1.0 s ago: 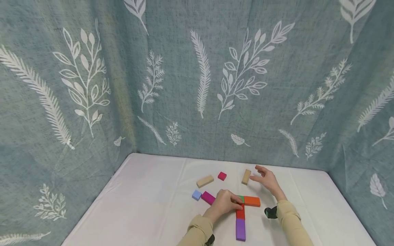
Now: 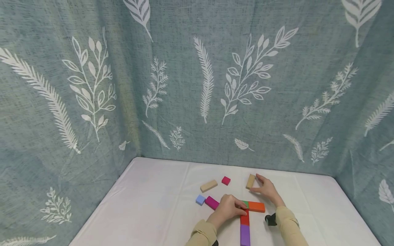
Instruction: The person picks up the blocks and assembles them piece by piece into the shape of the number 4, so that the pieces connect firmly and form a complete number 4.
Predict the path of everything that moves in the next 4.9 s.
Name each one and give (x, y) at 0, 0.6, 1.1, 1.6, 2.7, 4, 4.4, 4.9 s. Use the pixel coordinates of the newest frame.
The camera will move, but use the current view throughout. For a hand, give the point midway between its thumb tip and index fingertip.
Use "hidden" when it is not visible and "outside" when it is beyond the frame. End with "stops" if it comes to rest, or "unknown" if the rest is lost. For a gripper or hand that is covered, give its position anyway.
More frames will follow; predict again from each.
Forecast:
long natural wood block: (251, 182) (251, 182) (250, 182) (251, 181) (254, 166) (247, 166) (246, 173) (245, 176)
right hand: (243, 180) (243, 180) (243, 181) (244, 179) (246, 165) (241, 165) (239, 171) (238, 174)

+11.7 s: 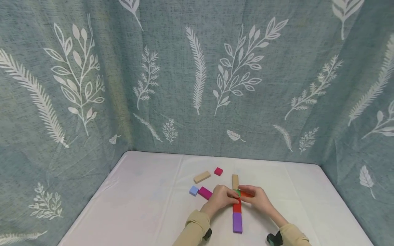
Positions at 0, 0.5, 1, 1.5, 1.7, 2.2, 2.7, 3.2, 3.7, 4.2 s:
left hand: (230, 197) (231, 196) (230, 196) (230, 194) (228, 189) (218, 174) (204, 170) (199, 174) (199, 183) (198, 187)

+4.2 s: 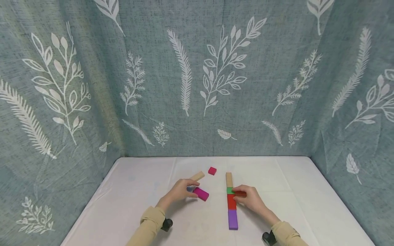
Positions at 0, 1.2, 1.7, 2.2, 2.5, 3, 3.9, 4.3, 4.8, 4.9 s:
long magenta block: (201, 194) (201, 194) (201, 192) (202, 185) (205, 180) (210, 174) (218, 175) (218, 180) (218, 186) (219, 187)
left hand: (192, 188) (191, 189) (191, 188) (192, 182) (194, 177) (199, 172) (207, 173) (207, 178) (207, 183) (207, 184)

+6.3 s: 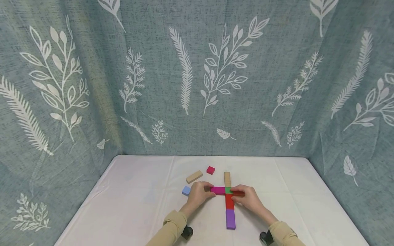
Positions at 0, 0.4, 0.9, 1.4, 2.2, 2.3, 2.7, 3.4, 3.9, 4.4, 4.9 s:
left hand: (207, 188) (206, 189) (207, 188) (208, 186) (207, 173) (206, 172) (199, 168) (186, 166) (182, 177) (182, 185) (182, 188)

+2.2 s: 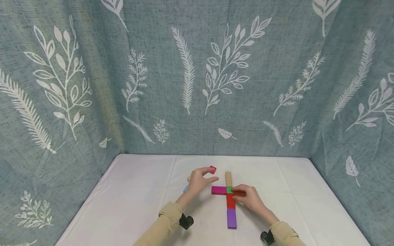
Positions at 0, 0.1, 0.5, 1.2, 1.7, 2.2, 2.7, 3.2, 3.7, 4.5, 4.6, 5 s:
small light blue block: (186, 189) (186, 189) (186, 189) (186, 189) (186, 189) (186, 189) (188, 190) (188, 189) (189, 189) (189, 180) (189, 179) (191, 177)
left hand: (209, 172) (208, 171) (201, 168) (187, 165) (184, 176) (184, 185) (183, 187) (183, 187) (184, 186) (183, 177) (183, 176) (185, 174)

